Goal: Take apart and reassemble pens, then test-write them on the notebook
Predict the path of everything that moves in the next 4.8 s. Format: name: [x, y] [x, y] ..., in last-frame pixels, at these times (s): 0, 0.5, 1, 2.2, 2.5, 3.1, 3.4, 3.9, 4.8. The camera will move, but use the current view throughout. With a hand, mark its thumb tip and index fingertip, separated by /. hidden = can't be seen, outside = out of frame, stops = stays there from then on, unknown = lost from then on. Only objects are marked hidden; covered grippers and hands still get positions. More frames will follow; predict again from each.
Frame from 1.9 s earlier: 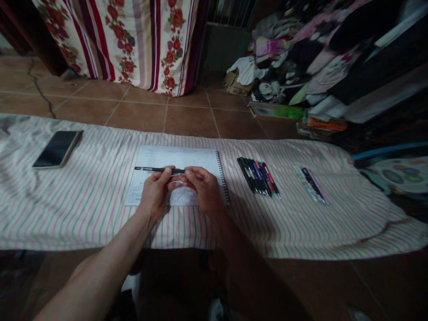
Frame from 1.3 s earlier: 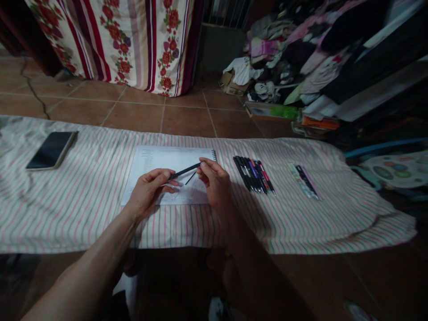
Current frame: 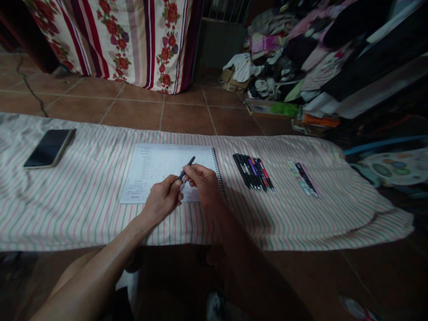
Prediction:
black pen barrel: [181, 175] [170, 171] [167, 170] [163, 171] [164, 172] [179, 181] [180, 181] [173, 178] [177, 181]
thin pen ink refill: [190, 177] [190, 177] [190, 177] [190, 177] [185, 179] [188, 178] [191, 177] [190, 171] [231, 157]
left hand: [180, 182]/[182, 187] [173, 176]/[173, 176] [172, 173]/[170, 176] [169, 173]/[167, 175] [168, 174]/[167, 176] [183, 185]/[179, 186] [182, 185]/[177, 187] [180, 181]/[178, 188] [183, 183]/[181, 192]
right hand: [186, 165]/[184, 173] [213, 166]/[213, 162] [212, 172]/[210, 171] [187, 176]/[187, 178] [184, 178]/[186, 180] [200, 169]/[201, 174] [203, 169]/[204, 174] [202, 167]/[202, 174] [224, 151]/[219, 159]

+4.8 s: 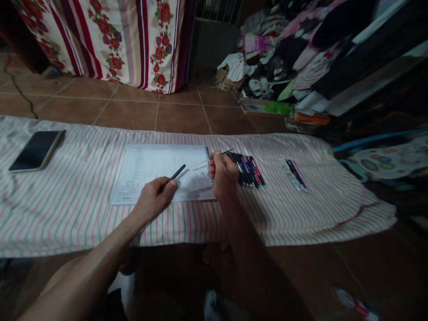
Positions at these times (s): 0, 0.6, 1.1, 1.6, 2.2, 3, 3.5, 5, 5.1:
thin pen ink refill: [219, 154] [217, 154] [217, 153] [199, 159] [185, 163] [182, 160] [180, 158] hidden hidden
small silver pen tip cone: [201, 173] [201, 173] [201, 173] hidden hidden [201, 171] [199, 160] [192, 166] [193, 166]
left hand: [176, 182]/[174, 192] [178, 186]/[176, 194] [178, 186]/[178, 193] [180, 185]/[178, 194] [179, 182]/[177, 193] [178, 181]/[178, 183] [178, 180]/[178, 183] [182, 187]/[182, 192] [182, 187]/[182, 192]
right hand: [215, 150]/[210, 157] [213, 149]/[208, 157] [210, 151]/[206, 158] [195, 158]/[189, 161] [189, 159]/[180, 161] [201, 173]/[199, 171] [201, 165]/[197, 162] [195, 162]/[194, 161] [195, 162]/[194, 162]

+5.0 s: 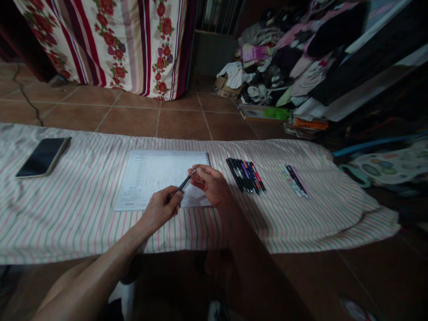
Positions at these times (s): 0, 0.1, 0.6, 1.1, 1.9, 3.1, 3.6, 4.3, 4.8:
right hand: [196, 168]/[195, 168] [196, 168]/[195, 168] [196, 168]/[194, 168] [197, 168]/[195, 168] [195, 168]/[194, 169] [191, 172]/[189, 172] [188, 172]/[189, 174] [189, 173]/[187, 172] [186, 172]/[189, 176]

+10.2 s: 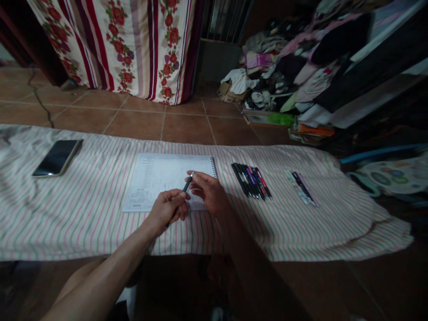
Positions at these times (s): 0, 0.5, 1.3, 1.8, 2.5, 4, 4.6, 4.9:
right hand: [193, 174]/[189, 173] [192, 174]/[188, 174] [195, 170]/[194, 171] [198, 169]/[196, 167] [197, 171]/[195, 168] [197, 171]/[195, 168] [197, 169]/[194, 168] [199, 170]/[198, 166]

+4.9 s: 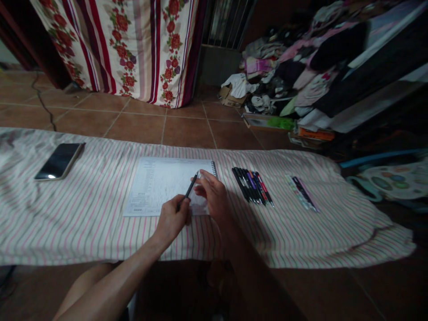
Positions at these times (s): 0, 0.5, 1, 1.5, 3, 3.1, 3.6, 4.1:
right hand: [200, 176]/[199, 171] [196, 188]/[188, 177] [200, 176]/[195, 176] [201, 176]/[196, 176] [205, 174]/[201, 172] [205, 174]/[202, 172] [200, 173]/[197, 172] [199, 174]/[201, 166]

